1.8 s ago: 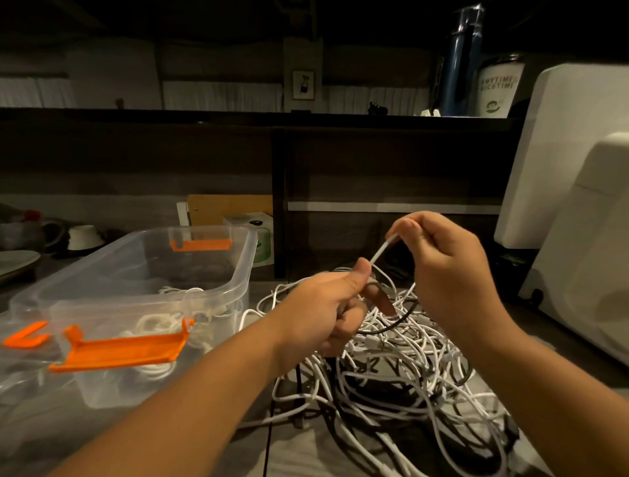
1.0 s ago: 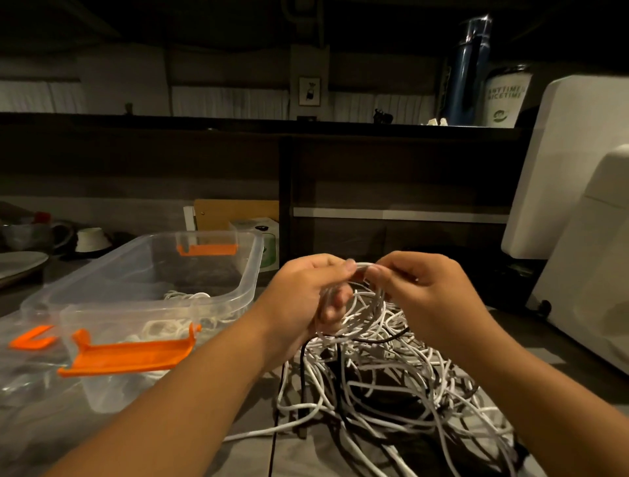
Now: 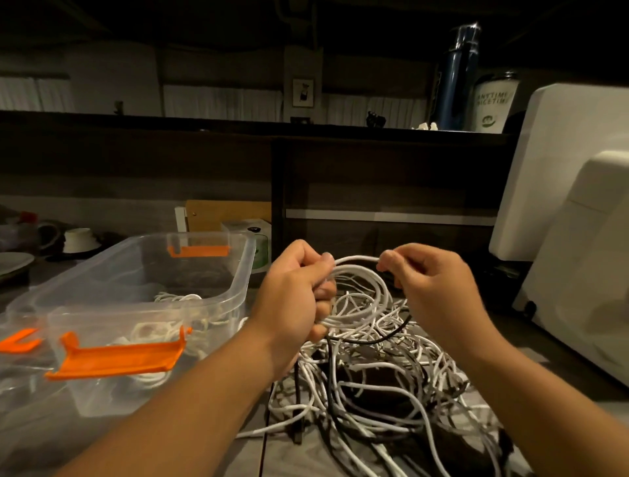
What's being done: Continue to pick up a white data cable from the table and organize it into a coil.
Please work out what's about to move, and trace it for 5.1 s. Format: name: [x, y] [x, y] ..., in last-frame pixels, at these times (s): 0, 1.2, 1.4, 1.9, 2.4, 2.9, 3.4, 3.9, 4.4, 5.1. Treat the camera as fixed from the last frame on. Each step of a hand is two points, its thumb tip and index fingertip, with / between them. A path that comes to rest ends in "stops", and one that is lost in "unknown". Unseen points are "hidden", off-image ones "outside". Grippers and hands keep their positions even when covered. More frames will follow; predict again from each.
white data cable: [354, 292] [362, 289] [369, 290] [375, 303] [373, 316] [363, 273] [340, 282] [347, 300] [373, 307] [330, 294]
left hand: [327, 257]/[319, 276] [359, 260]/[349, 287] [364, 262]/[354, 295] [384, 303]/[373, 292] [384, 327]/[388, 302] [354, 278]/[354, 271] [325, 277]/[326, 284] [349, 297]/[348, 302] [362, 310]/[366, 296] [323, 286]/[332, 286]
right hand: [385, 252]/[375, 267] [370, 256]/[367, 269] [376, 249]/[369, 260] [369, 253]/[365, 271] [380, 298]/[369, 303] [369, 293]/[365, 310] [360, 306]/[360, 323] [350, 296]/[348, 312] [374, 279]/[370, 287] [356, 304]/[355, 316]

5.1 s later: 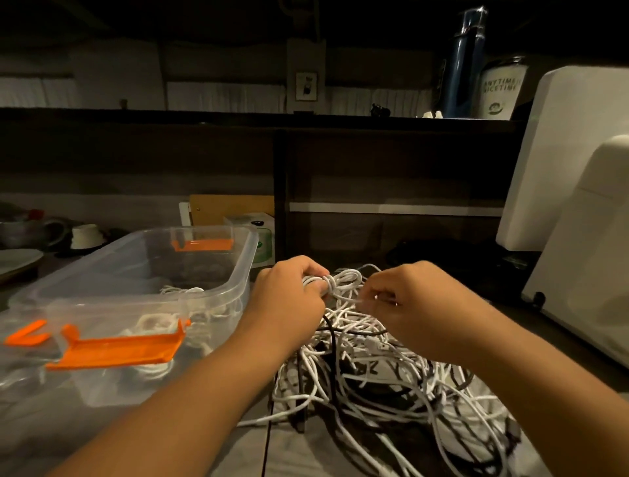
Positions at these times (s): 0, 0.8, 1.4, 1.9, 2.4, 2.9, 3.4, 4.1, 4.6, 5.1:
white data cable: [332, 285] [382, 298] [333, 276] [362, 302] [371, 304] [357, 267] [338, 255] [351, 260] [351, 271] [343, 279]
left hand: [326, 277]/[335, 277] [366, 305]/[394, 280] [322, 277]/[339, 275] [352, 312]/[374, 298] [385, 312]/[371, 285] [360, 272]/[364, 261] [324, 255]/[332, 255] [344, 266]/[353, 258] [346, 278]/[349, 268] [351, 263]/[353, 278]
right hand: [359, 295]/[358, 307] [380, 278]/[370, 295] [350, 308]/[350, 321] [360, 275]/[360, 277] [360, 278]/[368, 293] [367, 276]/[355, 275] [360, 277]/[341, 265] [350, 265]/[356, 267] [353, 271]/[361, 251] [344, 282]/[348, 252]

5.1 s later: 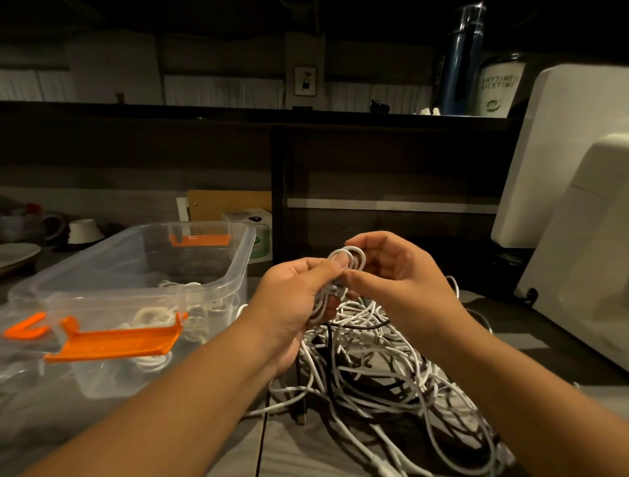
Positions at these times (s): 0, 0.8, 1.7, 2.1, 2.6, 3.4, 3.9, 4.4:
white data cable: [339, 274] [354, 267] [338, 276] [346, 273] [345, 281] [334, 275] [355, 250] [268, 181]
left hand: [347, 259]/[350, 273] [345, 261]/[347, 274] [354, 274]/[350, 267] [354, 274]/[362, 274] [349, 295]/[359, 271] [342, 274]/[331, 243] [328, 243]/[327, 234] [246, 195]/[247, 170]
right hand: [340, 277]/[345, 248] [350, 270]/[349, 263] [351, 276]/[346, 274] [356, 275]/[355, 270] [350, 291]/[355, 274] [362, 257]/[356, 261] [388, 240]/[378, 244] [311, 179]/[304, 187]

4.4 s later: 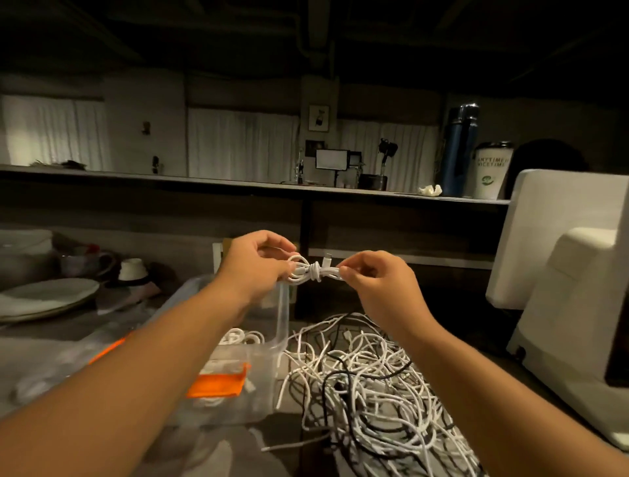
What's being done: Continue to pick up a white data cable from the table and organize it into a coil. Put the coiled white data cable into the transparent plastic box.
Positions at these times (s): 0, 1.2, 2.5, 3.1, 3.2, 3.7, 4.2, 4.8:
white data cable: [313, 270] [210, 336] hidden hidden hidden hidden hidden hidden
white data cable: hidden hidden [364, 351] [362, 322] [362, 327] [401, 319] [405, 324] [351, 316]
left hand: [291, 270]/[294, 253] [243, 290]/[243, 283] [360, 345]/[364, 362] [341, 300]/[353, 303] [344, 301]/[356, 306] [395, 373]/[398, 353] [394, 355]/[396, 355] [351, 308]/[355, 311]
right hand: [341, 264]/[336, 268] [267, 278]/[262, 285] [377, 339]/[371, 337] [347, 346]/[344, 359] [347, 356]/[345, 371] [387, 317]/[377, 320] [387, 318]/[381, 314] [352, 346]/[351, 363]

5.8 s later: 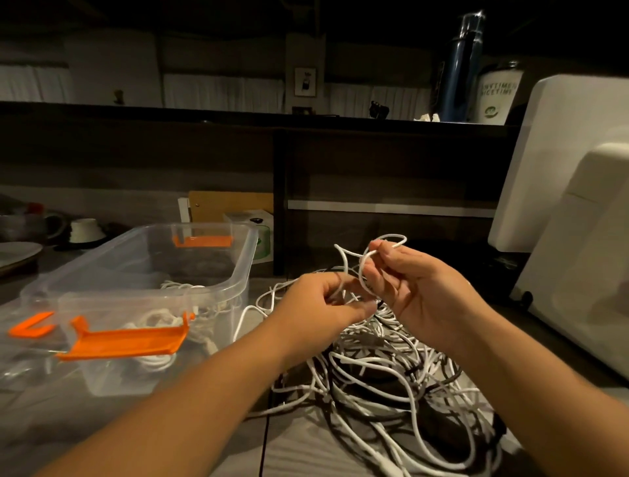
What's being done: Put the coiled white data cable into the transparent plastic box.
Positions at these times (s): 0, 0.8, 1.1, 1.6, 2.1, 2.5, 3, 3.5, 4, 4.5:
white data cable: [365, 262] [332, 247] [363, 249] [313, 256] [335, 259] [298, 254] [351, 258] [336, 270] [361, 250] [380, 265]
left hand: [373, 305]/[378, 293] [351, 258]/[353, 268] [370, 293]/[372, 309] [306, 237]/[323, 265] [386, 306]/[383, 330] [326, 255]/[332, 262] [360, 280]/[364, 311] [319, 251]/[331, 263] [321, 254]/[333, 275] [368, 301]/[370, 291]
right hand: [381, 251]/[368, 249] [361, 267]/[350, 277] [390, 240]/[376, 241] [358, 296]/[351, 293] [365, 257]/[359, 264] [346, 280]/[341, 308] [389, 255]/[383, 259] [351, 272]/[348, 305] [380, 248]/[367, 259] [375, 255]/[364, 260]

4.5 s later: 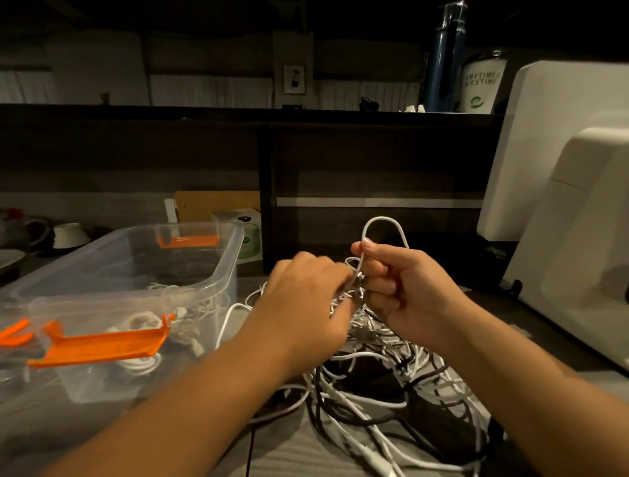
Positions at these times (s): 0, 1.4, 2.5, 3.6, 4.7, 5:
white data cable: [366, 258] [305, 297] [344, 269] [320, 256] [324, 256] [308, 241]
left hand: [355, 295]/[356, 284] [290, 232]/[322, 237] [348, 242]/[357, 303] [359, 267]/[347, 273] [325, 243]/[367, 250] [330, 236]/[343, 223]
right hand: [361, 248]/[350, 253] [307, 314]/[296, 309] [361, 244]/[360, 237] [333, 301]/[336, 311] [338, 302]/[310, 303] [299, 311]/[287, 299]

